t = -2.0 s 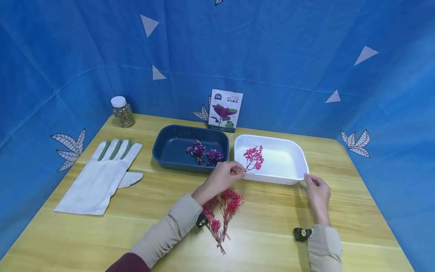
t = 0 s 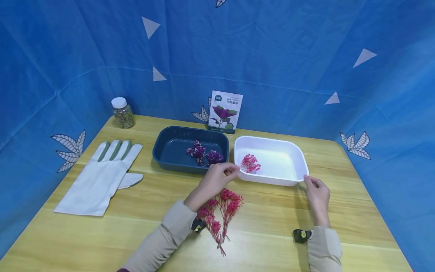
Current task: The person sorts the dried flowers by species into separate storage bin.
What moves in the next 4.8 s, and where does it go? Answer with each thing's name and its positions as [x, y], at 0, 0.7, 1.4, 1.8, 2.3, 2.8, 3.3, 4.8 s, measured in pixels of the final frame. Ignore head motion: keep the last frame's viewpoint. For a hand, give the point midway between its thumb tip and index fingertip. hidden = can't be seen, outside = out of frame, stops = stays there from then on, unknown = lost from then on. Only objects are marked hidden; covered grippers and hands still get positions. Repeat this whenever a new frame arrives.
branching pink dried flower sprig: [211, 219] [211, 219] [211, 219] [211, 219] [211, 217] [209, 213] [208, 206] [217, 197]
left hand: [241, 172] [227, 190] [229, 225] [228, 243] [224, 243] [218, 236] [211, 229] [211, 219]

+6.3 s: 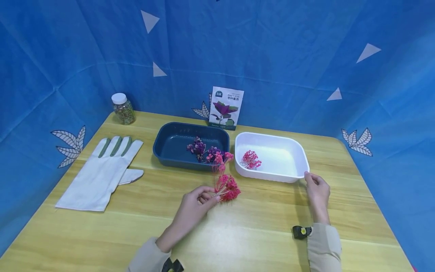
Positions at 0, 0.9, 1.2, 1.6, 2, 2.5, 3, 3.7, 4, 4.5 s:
branching pink dried flower sprig: [222, 169] [258, 145] [265, 146] [256, 154] stops
left hand: [220, 194] [251, 159] [254, 158] [250, 158] [243, 161] [228, 171] [219, 189] [217, 201] [216, 203] [220, 204]

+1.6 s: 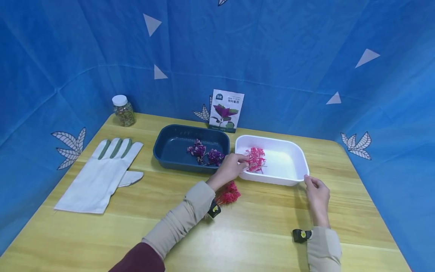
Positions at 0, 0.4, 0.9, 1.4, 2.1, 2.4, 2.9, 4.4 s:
dense pink dried flower sprig: [228, 194] [228, 194] [228, 194] [228, 194] [228, 194] [227, 193] [233, 196] [274, 154]
left hand: [250, 161] [243, 164] [228, 173] [219, 192] [217, 204] [216, 206] [220, 207] [262, 162]

